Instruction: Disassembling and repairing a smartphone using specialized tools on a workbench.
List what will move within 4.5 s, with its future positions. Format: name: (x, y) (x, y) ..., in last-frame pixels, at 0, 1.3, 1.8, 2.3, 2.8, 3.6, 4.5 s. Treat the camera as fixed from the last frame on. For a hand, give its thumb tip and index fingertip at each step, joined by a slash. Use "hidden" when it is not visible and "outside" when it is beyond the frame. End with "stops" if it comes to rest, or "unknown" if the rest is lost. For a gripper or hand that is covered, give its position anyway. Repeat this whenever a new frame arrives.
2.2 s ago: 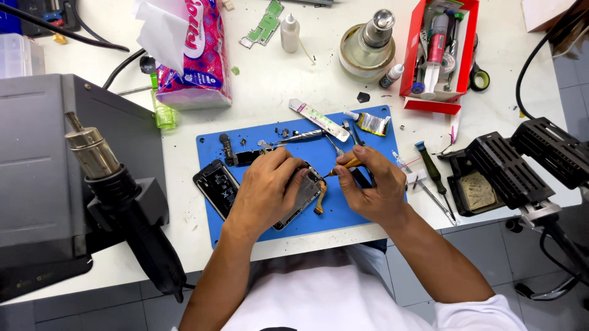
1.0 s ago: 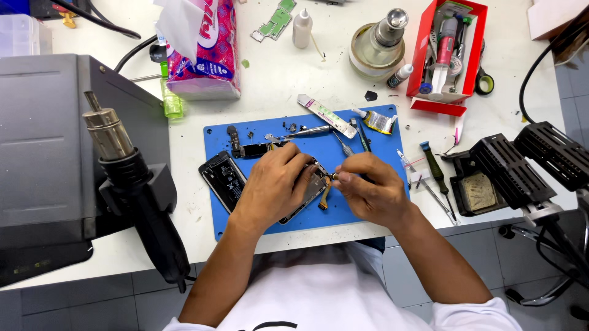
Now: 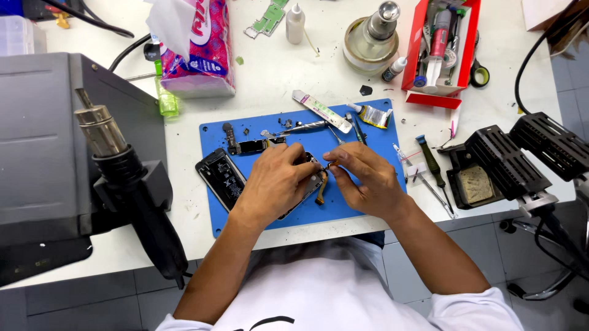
gold precision screwdriver: (331, 165) (347, 142) (337, 127) (341, 137) (339, 151) (323, 157) (323, 157)
black phone component with orange flex cable: (323, 182) (323, 182) (323, 182) (323, 182) (323, 182) (316, 182) (309, 185)
left hand: (310, 171)/(312, 173) (301, 156)/(300, 157) (296, 140)/(294, 142) (287, 138)/(290, 140) (304, 179)/(302, 166) (298, 189)/(299, 169) (298, 187)/(299, 169)
right hand: (332, 166)/(332, 147) (349, 147)/(371, 111) (332, 132)/(345, 98) (335, 142)/(346, 104) (332, 165)/(325, 144) (327, 173)/(319, 177) (315, 180)/(310, 181)

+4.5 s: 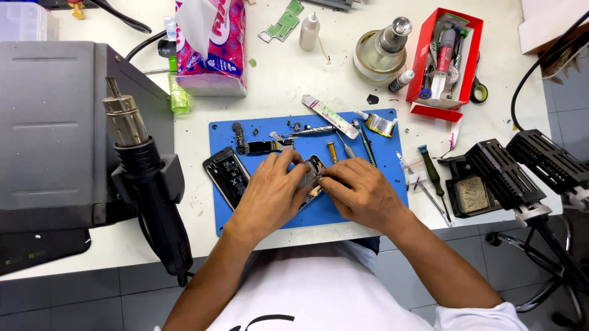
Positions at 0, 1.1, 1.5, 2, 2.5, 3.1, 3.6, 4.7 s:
black phone component with orange flex cable: (318, 187) (316, 187) (316, 186) (320, 182) (322, 177) (320, 152) (313, 147) (310, 149)
left hand: (305, 189)/(307, 171) (306, 164)/(315, 165) (302, 163)/(311, 164) (306, 160)/(313, 154) (307, 161)/(310, 155) (317, 144)/(325, 137) (309, 132)/(315, 139) (307, 141)/(313, 135)
right hand: (323, 182)/(318, 183) (326, 186)/(319, 184) (326, 184)/(320, 184) (327, 180)/(323, 181) (332, 184)/(328, 183) (331, 160)/(324, 162) (322, 153)/(321, 141) (353, 147)/(349, 145)

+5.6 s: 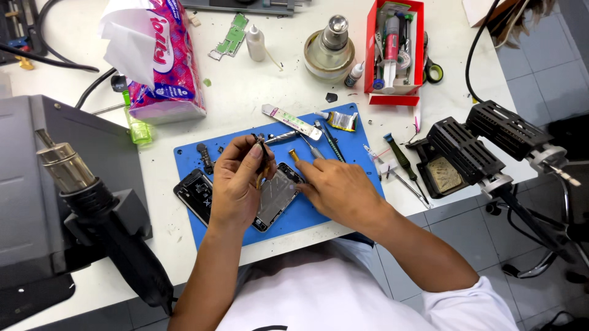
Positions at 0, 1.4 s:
right hand: (303, 186)/(300, 166) (340, 163)/(345, 155)

